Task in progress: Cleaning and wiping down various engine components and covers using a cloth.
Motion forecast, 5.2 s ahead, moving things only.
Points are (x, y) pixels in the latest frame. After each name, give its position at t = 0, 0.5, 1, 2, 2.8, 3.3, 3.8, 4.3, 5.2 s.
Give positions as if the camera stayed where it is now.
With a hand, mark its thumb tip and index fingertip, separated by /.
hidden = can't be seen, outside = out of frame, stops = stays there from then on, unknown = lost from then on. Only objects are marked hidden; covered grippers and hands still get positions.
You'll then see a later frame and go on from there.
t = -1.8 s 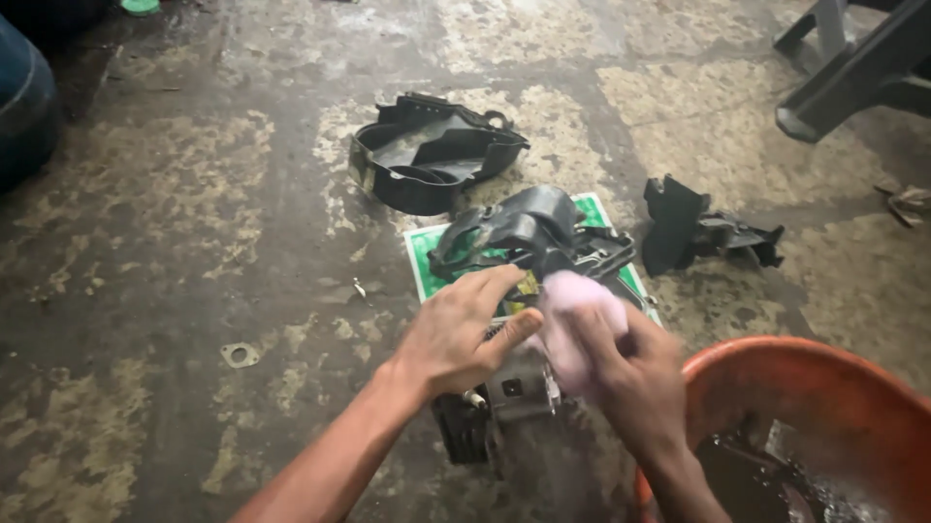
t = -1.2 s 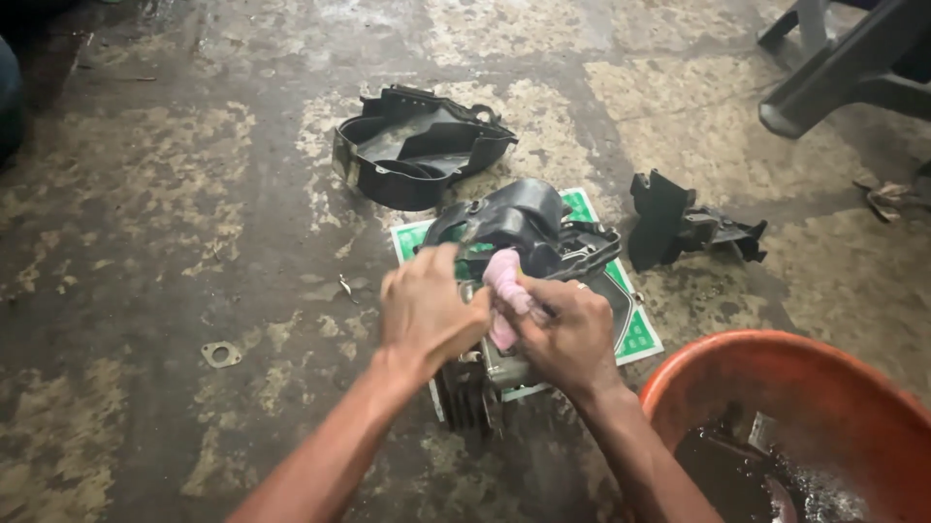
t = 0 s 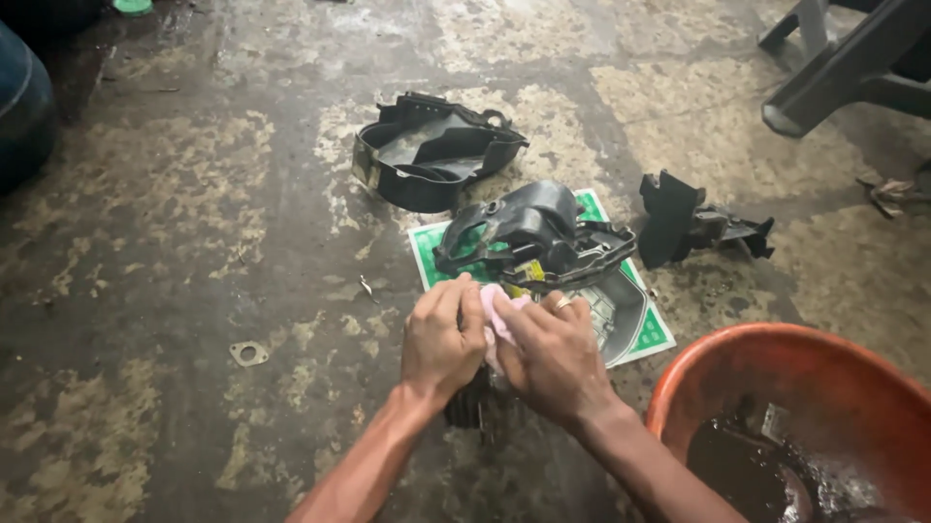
pink cloth: (498, 311) (510, 396) (521, 362) (523, 348) (506, 370) (499, 298) (495, 311) (486, 288) (576, 324)
finned metal cylinder head: (477, 381) (501, 363) (520, 348) (508, 350) (498, 340) (490, 359) (492, 365) (490, 373) (499, 349)
left hand: (474, 293)/(472, 284) (476, 292)/(474, 281) (508, 278)/(498, 271) (490, 283)/(485, 276) (479, 279)/(471, 273) (477, 282)/(481, 283) (466, 284)/(473, 283) (463, 281)/(470, 283) (459, 286)/(464, 279)
right hand: (502, 339)/(497, 295) (534, 429)/(512, 407) (526, 378)/(520, 345) (514, 348)/(523, 332) (510, 345)/(510, 322) (481, 305)/(484, 267) (486, 285)/(489, 267) (473, 289)/(494, 290) (568, 322)/(562, 286)

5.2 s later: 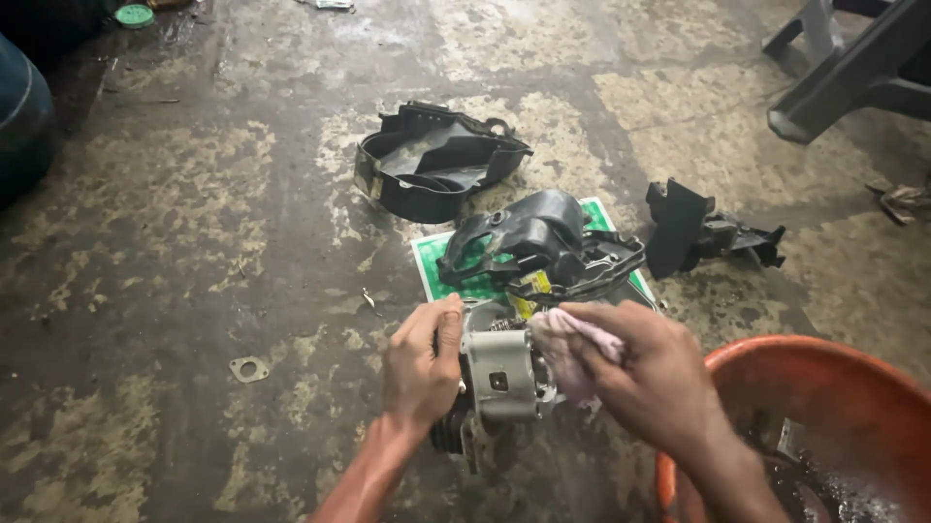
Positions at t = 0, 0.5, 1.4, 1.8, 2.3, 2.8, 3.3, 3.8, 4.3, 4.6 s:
pink cloth: (572, 349) (523, 365) (553, 360) (571, 449) (541, 402) (513, 434) (505, 391) (571, 393) (451, 428) (468, 446)
finned metal cylinder head: (492, 378) (493, 382) (506, 371) (510, 362) (486, 369) (479, 362) (469, 342) (443, 370) (379, 387) (397, 398)
left hand: (451, 310)/(456, 301) (479, 308)/(468, 298) (487, 303)/(474, 292) (481, 302)/(462, 287) (459, 303)/(446, 292) (449, 297)/(439, 288) (515, 332)/(391, 283) (441, 362)/(378, 314) (371, 391)/(302, 374) (382, 401)/(329, 372)
right hand: (563, 347)/(557, 308) (514, 408)/(501, 375) (576, 391)/(554, 350) (576, 475)/(542, 437) (548, 457)/(531, 420) (517, 450)/(509, 414) (522, 448)/(490, 408) (598, 386)/(575, 364) (435, 433)/(447, 402) (465, 449)/(470, 421)

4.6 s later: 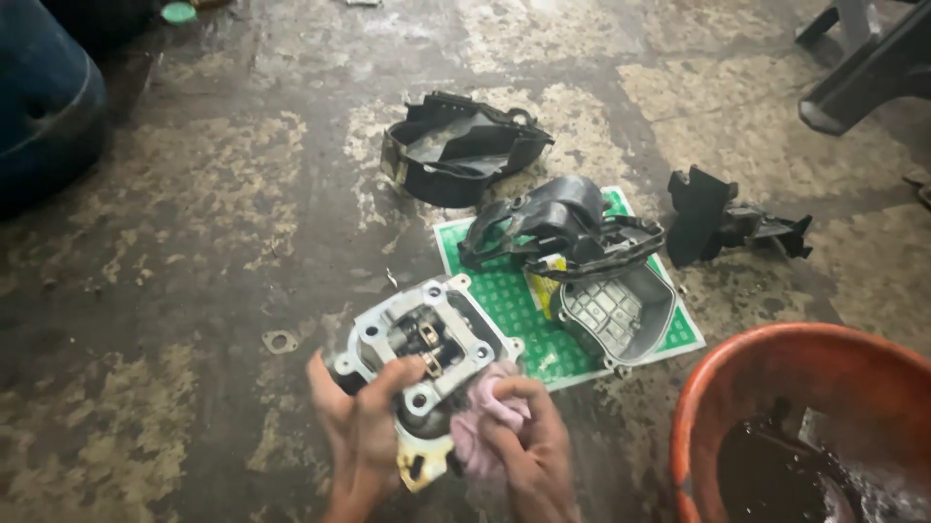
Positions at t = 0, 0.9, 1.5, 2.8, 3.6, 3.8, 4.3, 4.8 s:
pink cloth: (487, 414) (500, 335) (596, 330) (553, 407) (592, 411) (538, 400) (540, 430) (557, 432)
finned metal cylinder head: (422, 363) (421, 389) (416, 385) (436, 401) (528, 367) (506, 356) (531, 363) (543, 368)
left hand: (408, 363)/(360, 337) (393, 398)/(374, 326) (389, 395)/(361, 331) unknown
right hand: (485, 416)/(490, 391) (490, 299)/(482, 277) (604, 322)/(587, 320) (594, 361)/(501, 366) (617, 345)/(598, 355) (571, 342)/(546, 340) (589, 378)/(548, 362) (601, 392)/(581, 375)

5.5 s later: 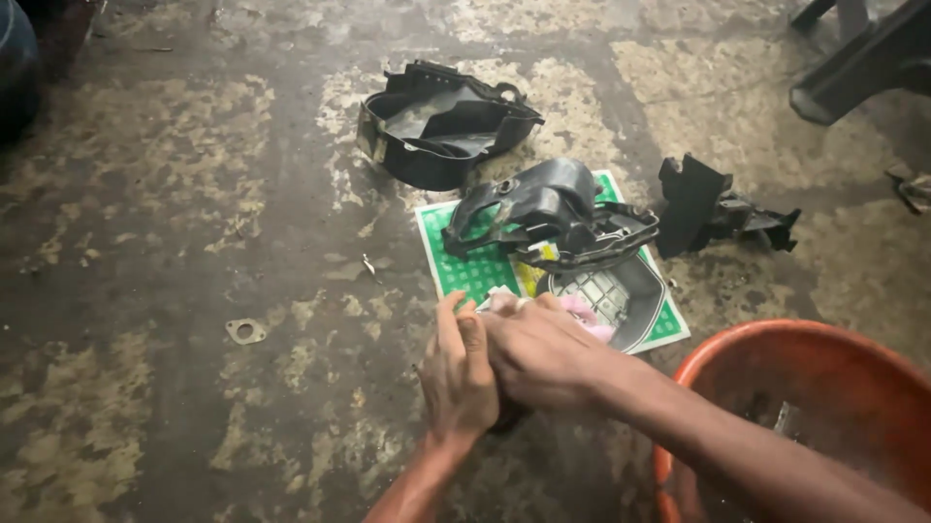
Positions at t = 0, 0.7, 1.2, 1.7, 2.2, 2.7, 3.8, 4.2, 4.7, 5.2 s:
pink cloth: (582, 315) (551, 354) (532, 355) (514, 356) (497, 357) (491, 338) (470, 277) (462, 229) (487, 302) hidden
finned metal cylinder head: (505, 378) (522, 366) (512, 384) (516, 381) (517, 379) (514, 376) (514, 362) (515, 360) (518, 368) (518, 374)
left hand: (466, 317)/(458, 292) (474, 318)/(469, 306) (469, 317)/(469, 304) (461, 318)/(466, 305) (465, 319)/(465, 307) (461, 321)/(467, 310) stops
right hand: (496, 362)/(484, 337) (522, 339)/(530, 346) (472, 341)/(483, 329) (490, 356)/(478, 340) (505, 339)/(506, 323) (534, 343)/(519, 347) (507, 289)/(492, 274) (495, 273)/(482, 263) (510, 322)/(528, 320) (498, 364)/(489, 365)

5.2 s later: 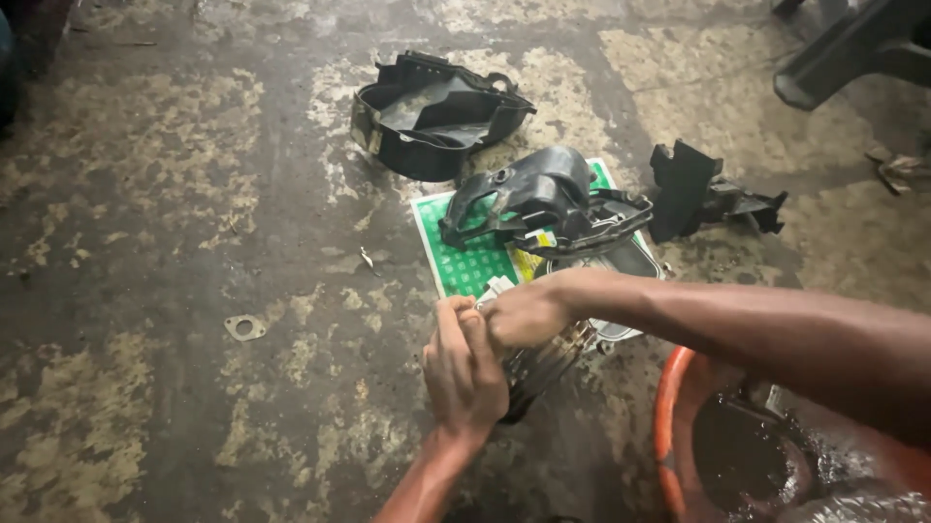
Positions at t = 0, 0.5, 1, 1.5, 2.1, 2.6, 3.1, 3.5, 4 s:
pink cloth: hidden hidden hidden hidden (502, 326) (545, 357) (585, 385) (585, 385) (560, 386)
left hand: (466, 310)/(472, 301) (465, 301)/(469, 293) (477, 307)/(473, 295) (478, 306)/(473, 305) (475, 302)/(471, 302) (470, 299)/(480, 306) (482, 298)/(482, 303) stops
right hand: (503, 348)/(492, 349) (486, 340)/(493, 341) (510, 351)/(507, 348) (509, 349)/(522, 345) (486, 329)/(472, 315) (499, 340)/(511, 340) (504, 316)/(515, 312) (606, 327)/(611, 326) (560, 388)/(549, 369)

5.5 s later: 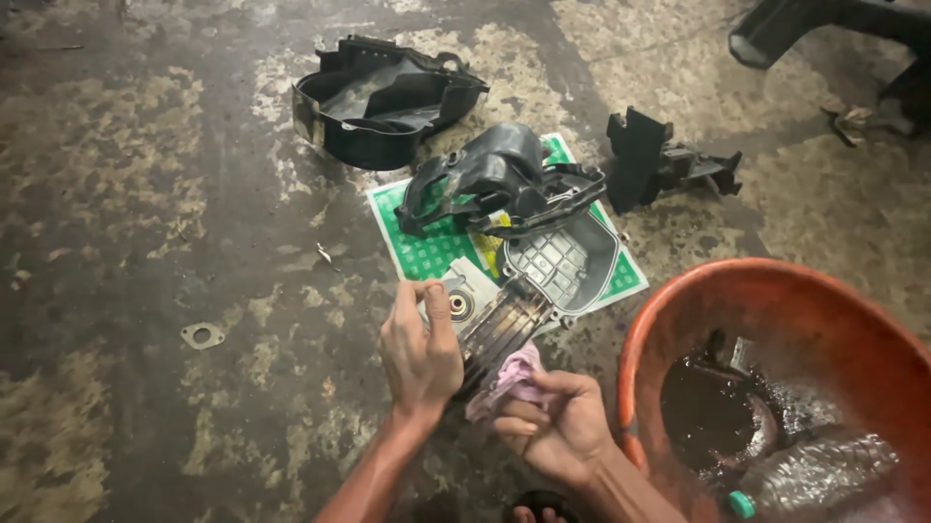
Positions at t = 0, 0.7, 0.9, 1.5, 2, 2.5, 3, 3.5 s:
pink cloth: (509, 381) (506, 377) (499, 392) (518, 379) (506, 382) (522, 366) (611, 316) (525, 305)
finned metal cylinder head: (486, 323) (486, 321) (480, 322) (487, 325) (485, 327) (485, 323) (486, 326) (466, 331)
right hand: (544, 368)/(535, 375) (526, 383)/(511, 383) (517, 395)/(502, 403) (524, 391)/(512, 399) (571, 339)/(559, 357) (560, 352)/(551, 381) (607, 328)/(581, 338) (505, 330)/(513, 307)

